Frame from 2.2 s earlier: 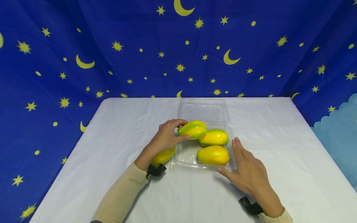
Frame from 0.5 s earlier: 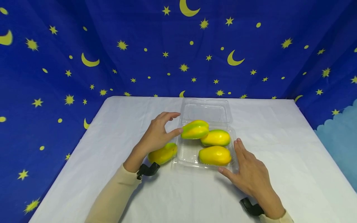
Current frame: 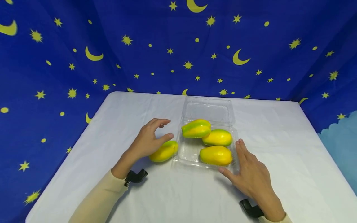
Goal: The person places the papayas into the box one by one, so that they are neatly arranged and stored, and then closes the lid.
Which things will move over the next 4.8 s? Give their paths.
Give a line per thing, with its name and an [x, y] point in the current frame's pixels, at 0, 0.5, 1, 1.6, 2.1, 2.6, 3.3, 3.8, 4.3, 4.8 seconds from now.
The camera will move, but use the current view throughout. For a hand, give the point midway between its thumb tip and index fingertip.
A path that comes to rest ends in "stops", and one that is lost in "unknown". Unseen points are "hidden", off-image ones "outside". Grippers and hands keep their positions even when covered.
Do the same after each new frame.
yellow papaya with dark spot: [164, 152] [164, 152] [164, 152] [164, 149] [163, 150] [163, 150] [161, 149] [157, 143] [161, 137] [174, 132]
left hand: [170, 128] [170, 135] [166, 142] [163, 148] [162, 150] [160, 150] [158, 148] [154, 143] [158, 137] [170, 132]

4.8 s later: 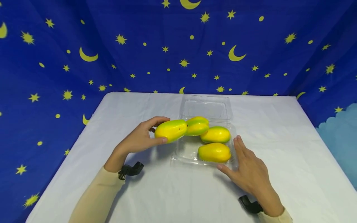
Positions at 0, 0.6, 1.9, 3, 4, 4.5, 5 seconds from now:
yellow papaya with dark spot: [171, 131] [186, 134] [192, 146] stops
left hand: [167, 130] [183, 134] [189, 148] [189, 148] [187, 147] [185, 143] [182, 134]
right hand: [226, 151] [226, 152] [226, 152] [226, 152] [225, 152] [226, 151] [230, 142]

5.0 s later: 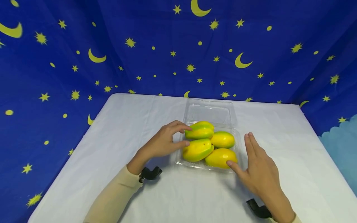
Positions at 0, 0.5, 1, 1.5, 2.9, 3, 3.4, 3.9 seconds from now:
left hand: [189, 137] [190, 127] [188, 116] [185, 114] [183, 120] stops
right hand: [236, 147] [241, 131] [241, 125] [243, 122] [237, 127] stops

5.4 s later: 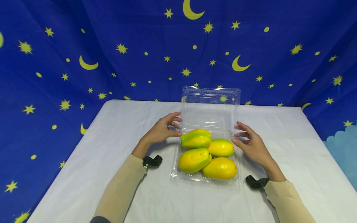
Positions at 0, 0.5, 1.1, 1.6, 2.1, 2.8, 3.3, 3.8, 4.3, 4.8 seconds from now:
clear plastic box's hinged lid: [210, 110] [212, 108] [214, 109] [214, 111] [215, 115] [214, 124] [214, 133] [212, 142] [212, 146] [211, 148]
left hand: [180, 123] [180, 121] [179, 120] [179, 121] [178, 124] [175, 134] [174, 142] [174, 150] [173, 156] [173, 157]
right hand: [234, 130] [236, 128] [238, 127] [242, 126] [245, 130] [246, 143] [247, 151] [247, 159] [245, 163] [244, 164]

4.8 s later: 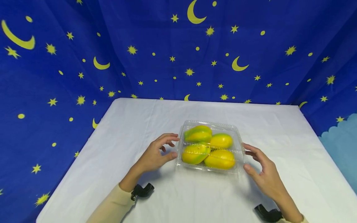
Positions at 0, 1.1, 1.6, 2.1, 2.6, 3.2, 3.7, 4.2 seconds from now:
clear plastic box's hinged lid: [211, 139] [211, 142] [211, 143] [210, 145] stops
left hand: [177, 147] [178, 148] [178, 150] [178, 153] stops
right hand: [242, 153] [241, 156] [239, 157] [238, 160] stops

